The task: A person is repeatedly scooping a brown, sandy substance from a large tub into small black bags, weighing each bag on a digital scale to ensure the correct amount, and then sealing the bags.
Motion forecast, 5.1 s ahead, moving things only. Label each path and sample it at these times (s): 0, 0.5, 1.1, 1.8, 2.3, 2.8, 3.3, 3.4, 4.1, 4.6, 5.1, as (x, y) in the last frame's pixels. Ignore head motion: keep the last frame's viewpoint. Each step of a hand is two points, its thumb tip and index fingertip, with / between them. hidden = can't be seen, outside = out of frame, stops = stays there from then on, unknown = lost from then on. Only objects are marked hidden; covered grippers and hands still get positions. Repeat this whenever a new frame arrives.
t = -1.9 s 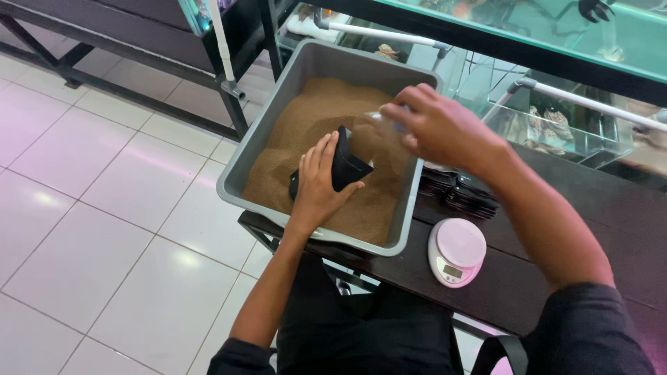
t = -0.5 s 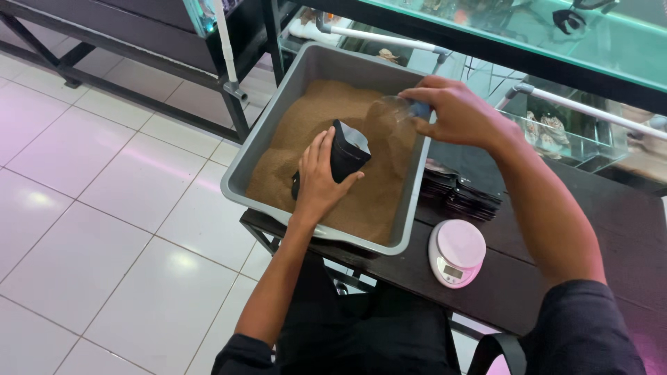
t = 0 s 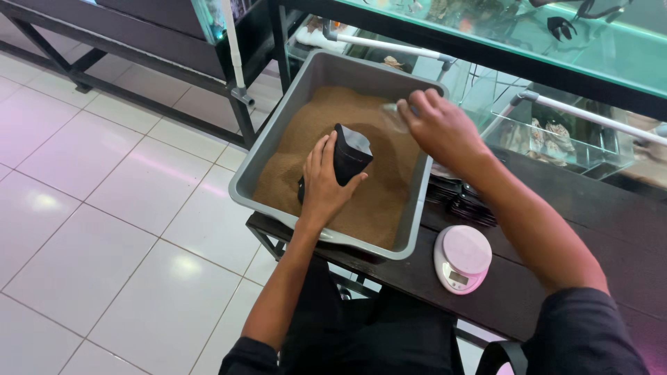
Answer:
clear cut-bottle scoop with blue cap: (398, 115) (379, 196) (388, 127) (360, 204) (398, 142) (373, 126) (364, 191) (359, 208) (393, 117) (384, 124) (375, 193)
right hand: (417, 120)/(405, 109) (378, 208)/(376, 197) (411, 142)/(396, 114) (371, 213)/(371, 206) (408, 154)/(401, 136) (396, 129)/(384, 113) (373, 207)/(379, 206) (358, 223)/(366, 212) (412, 131)/(403, 104) (404, 129)/(396, 123) (375, 205)/(378, 192)

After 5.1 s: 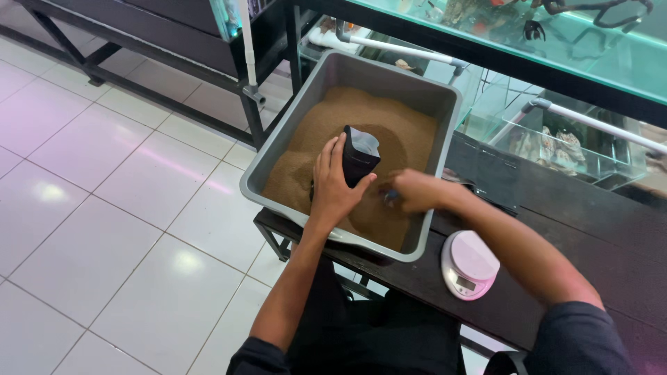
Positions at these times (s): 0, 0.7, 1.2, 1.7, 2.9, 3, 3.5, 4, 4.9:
clear cut-bottle scoop with blue cap: (386, 196) (388, 119) (374, 197) (403, 162) (371, 209) (382, 202) (412, 118) (396, 111) (409, 143)
right hand: (385, 208)/(388, 195) (412, 131)/(398, 107) (390, 194)/(392, 192) (411, 172)/(406, 155) (373, 229)/(376, 215) (379, 219)/(380, 204) (429, 135)/(422, 107) (421, 118)/(412, 102) (422, 153)/(412, 133)

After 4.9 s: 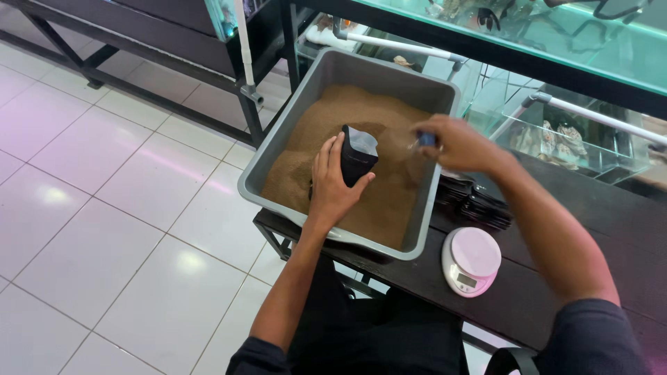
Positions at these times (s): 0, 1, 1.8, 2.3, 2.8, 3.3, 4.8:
open black stand-up pouch: (354, 160) (351, 157) (432, 157) (567, 234) (579, 290) (568, 298) (502, 233)
clear cut-bottle scoop with blue cap: (407, 142) (370, 215) (372, 207) stops
left hand: (373, 175)/(341, 132) (370, 174)/(335, 130) (411, 148)/(409, 134) (548, 215)/(554, 210) (566, 268)/(572, 267) (550, 302)/(547, 278) (466, 220)/(477, 207)
right hand: (421, 152)/(410, 132) (373, 207)/(382, 188) (463, 169)/(455, 169) (593, 255)/(579, 253) (599, 312)/(585, 311) (564, 320)/(571, 303) (538, 259)/(525, 235)

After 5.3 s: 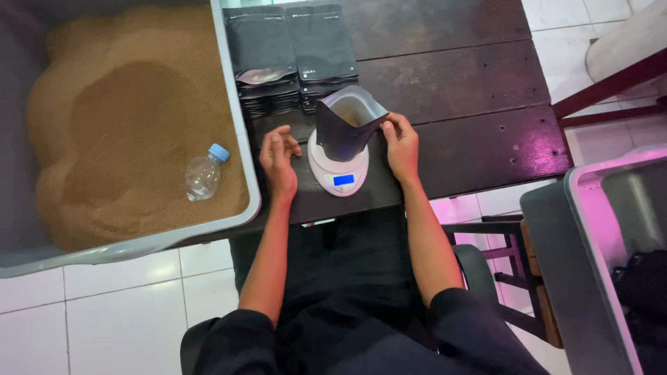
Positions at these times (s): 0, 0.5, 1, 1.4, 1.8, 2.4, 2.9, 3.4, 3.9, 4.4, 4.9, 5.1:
open black stand-up pouch: (347, 125) (349, 126) (353, 127) (342, 121) (271, 127) (245, 138) (249, 133) (271, 116) (354, 113) (352, 125) stops
left hand: (275, 134)/(287, 127) (289, 136)/(296, 130) (327, 136)/(322, 122) (305, 132)/(305, 128) (262, 150)/(254, 141) (264, 160)/(253, 146) (277, 163)/(256, 146) (271, 153)/(252, 129) (322, 132)/(327, 113) (282, 144)/(296, 118) (276, 145)/(292, 128) (281, 142)/(294, 127)
right hand: (387, 121)/(383, 114) (382, 127)/(379, 125) (366, 151)/(372, 144) (369, 152)/(370, 139) (306, 172)/(338, 115) (277, 163)/(274, 103) (283, 159)/(286, 100) (299, 162)/(306, 115) (336, 151)/(362, 118) (386, 136)/(382, 117) (390, 136)/(383, 127) (385, 137)/(382, 127)

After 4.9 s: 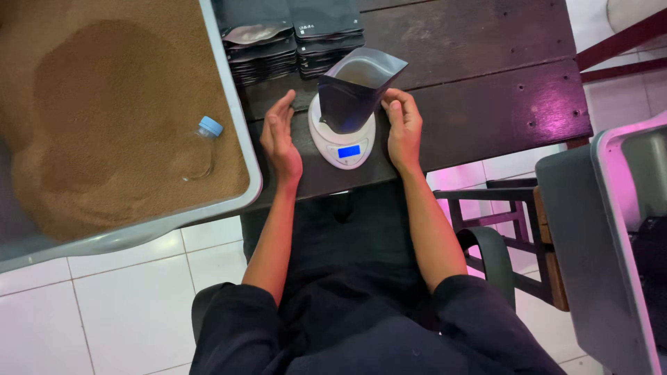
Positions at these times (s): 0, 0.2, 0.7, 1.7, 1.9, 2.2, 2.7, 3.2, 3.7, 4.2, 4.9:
open black stand-up pouch: (355, 93) (356, 92) (354, 91) (334, 82) (302, 76) (263, 90) (247, 100) (245, 92) (326, 69) (357, 93) (350, 100)
left hand: (271, 116)/(287, 95) (276, 113)/(290, 95) (280, 112)/(292, 99) (310, 110)/(312, 115) (299, 115)/(291, 106) (283, 133)/(257, 112) (283, 135)/(266, 122) (281, 137)/(237, 121) (327, 119)/(290, 84) (339, 129)/(323, 98) (286, 125)/(294, 97)
right hand: (395, 101)/(388, 90) (390, 102)/(387, 91) (386, 104)/(382, 96) (376, 121)/(380, 102) (327, 149)/(380, 82) (306, 145)/(331, 78) (286, 135)/(268, 69) (293, 135)/(312, 74) (324, 126)/(344, 87) (344, 132)/(368, 93) (395, 111)/(392, 92)

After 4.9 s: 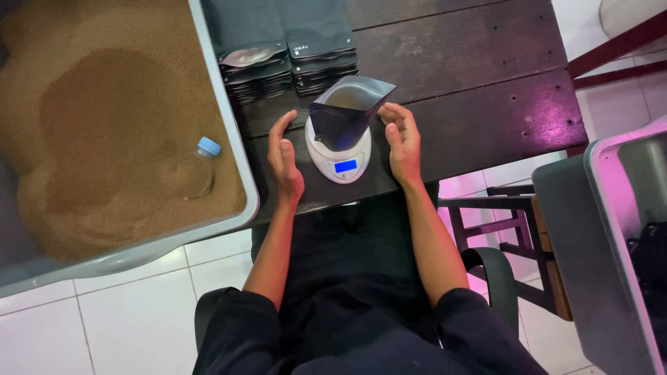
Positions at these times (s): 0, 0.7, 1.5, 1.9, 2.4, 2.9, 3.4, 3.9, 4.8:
open black stand-up pouch: (346, 112) (346, 112) (217, 116) (106, 152) (104, 163) (120, 154) (134, 152) (108, 154) (261, 82)
clear cut-bottle scoop with blue cap: (199, 170) (199, 170) (199, 170) (199, 165) (199, 158) (129, 90) (23, 129) (95, 99) (152, 210)
left hand: (283, 140)/(290, 113) (307, 138)/(301, 118) (285, 141)/(141, 137) (157, 177)/(30, 163) (137, 192)/(16, 168) (149, 187)/(38, 163) (162, 180)/(52, 156) (139, 182)/(19, 167) (282, 141)/(152, 85)
right hand: (390, 123)/(387, 104) (373, 127)/(373, 115) (272, 135)/(274, 125) (182, 169)/(158, 143) (212, 160)/(215, 138) (189, 82)/(148, 45) (146, 100)/(60, 56) (164, 84)/(134, 41) (270, 155)/(252, 121)

